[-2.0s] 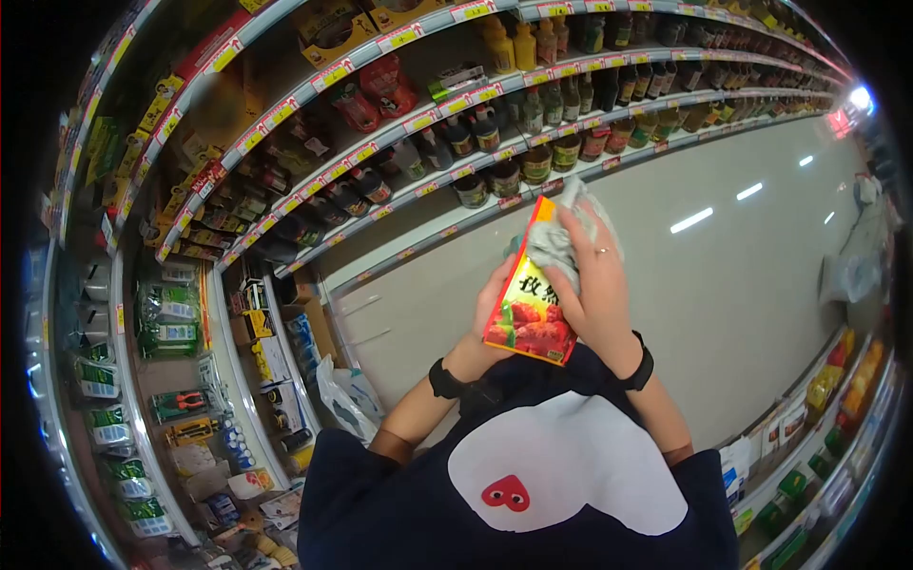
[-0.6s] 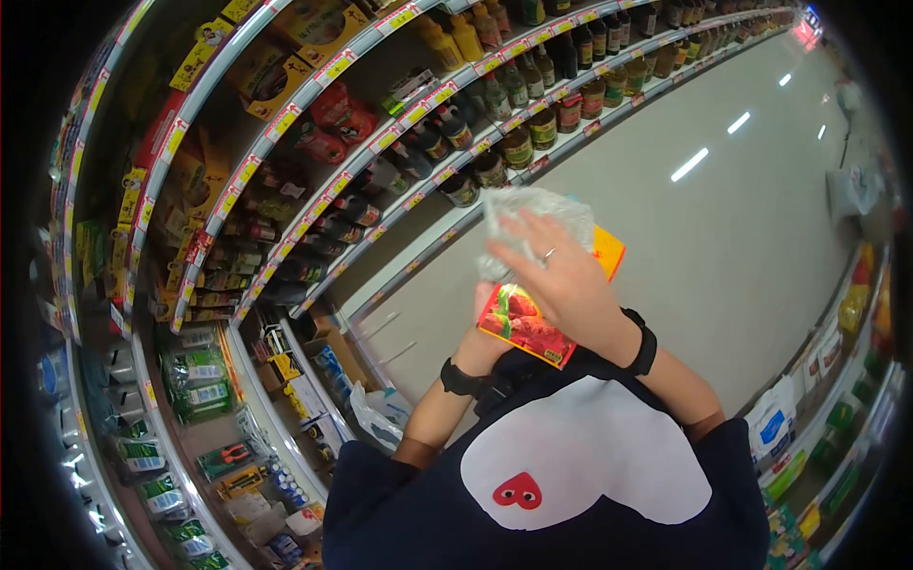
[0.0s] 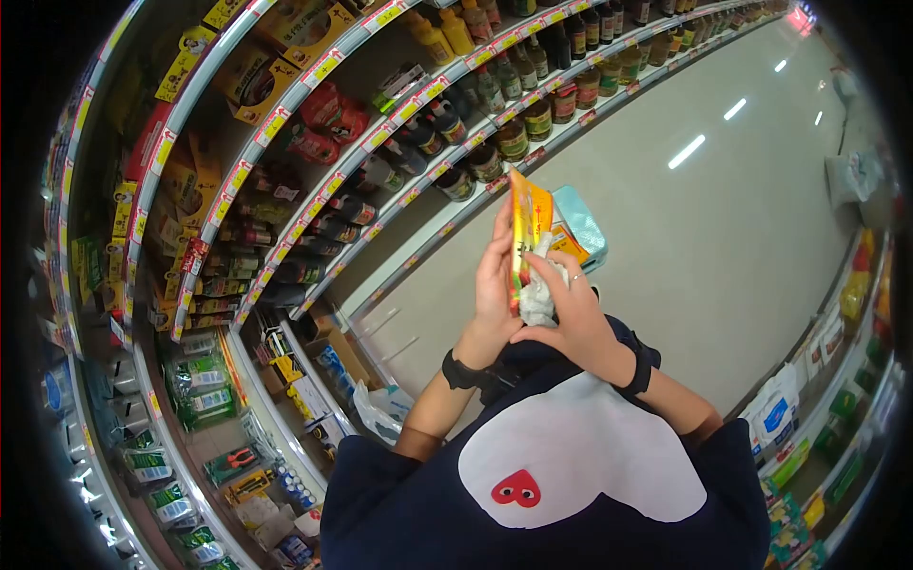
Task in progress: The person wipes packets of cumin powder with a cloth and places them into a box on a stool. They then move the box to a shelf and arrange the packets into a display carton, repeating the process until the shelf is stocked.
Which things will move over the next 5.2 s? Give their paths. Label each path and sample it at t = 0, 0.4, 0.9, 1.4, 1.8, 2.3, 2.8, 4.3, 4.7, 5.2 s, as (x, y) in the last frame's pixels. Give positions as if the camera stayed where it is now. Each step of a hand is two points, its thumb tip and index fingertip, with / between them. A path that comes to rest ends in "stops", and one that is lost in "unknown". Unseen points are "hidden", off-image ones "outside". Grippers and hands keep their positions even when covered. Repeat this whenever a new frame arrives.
yellow cumin powder packet: (525, 242) (541, 220) (491, 236) (534, 275) (510, 245) (532, 251) (561, 262) (563, 238) (560, 235) (560, 231)
white wiping cloth: (539, 289) (558, 320) (630, 246) (560, 213) (517, 297) (518, 300) (541, 274) (567, 285) (606, 292) (576, 278)
left hand: (500, 242)/(524, 197) (486, 233)/(490, 204) (432, 237)/(483, 206) (494, 243)/(559, 240) (444, 230)/(516, 216) (470, 230)/(535, 222) (497, 231)/(560, 230) (489, 375)/(488, 372) (562, 270)/(552, 247) (564, 250)/(564, 239)
right hand: (519, 334)/(527, 263) (574, 278)/(573, 256) (637, 245)/(646, 212) (561, 235)/(568, 175) (545, 310)/(507, 279) (532, 317)/(499, 284) (551, 294)/(520, 255) (567, 254)/(564, 255) (600, 268)/(605, 275) (570, 258)/(576, 266)

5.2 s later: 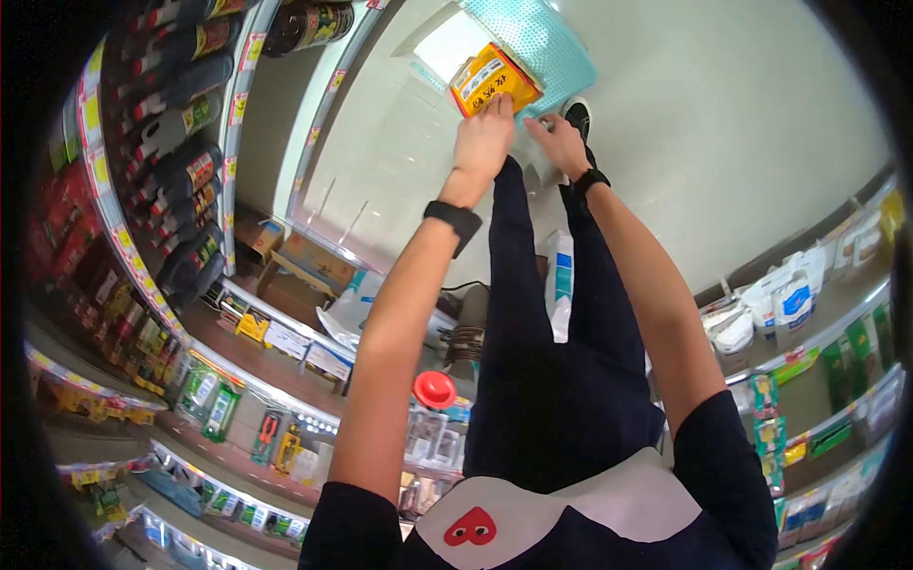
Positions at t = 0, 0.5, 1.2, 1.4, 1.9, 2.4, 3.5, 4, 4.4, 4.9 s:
yellow cumin powder packet: (492, 83) (485, 74) (478, 100) (451, 165) (229, 393) (146, 465) (71, 423) (61, 432) hidden hidden
white wiping cloth: (542, 151) (534, 148) (543, 172) (542, 272) (401, 454) (221, 500) (117, 459) (89, 432) (380, 438) (659, 348)
white cardboard display box: (454, 50) (472, 75) (478, 101) (467, 156) (261, 294) (134, 407) (62, 367) (51, 376) hidden hidden
stack of yellow cumin packets: (496, 83) (492, 72) (477, 93) (436, 164) (203, 430) (149, 487) (78, 452) hidden hidden hidden
left hand: (508, 118)/(504, 95) (469, 87)/(443, 46) (465, 161)/(432, 146) (475, 222)/(404, 183) (262, 421)/(207, 372) (174, 480)/(156, 458) (90, 447)/(81, 406) (79, 447)/(82, 446) (60, 417)/(63, 412) (358, 342)/(350, 328)
right hand: (526, 119)/(541, 121) (525, 111)/(536, 116) (549, 129)/(557, 114) (550, 188)/(555, 157) (337, 438)/(351, 418) (195, 489)/(186, 480) (98, 462)/(89, 449) (77, 442)/(66, 424) (584, 271)/(603, 259) (659, 338)/(675, 328)

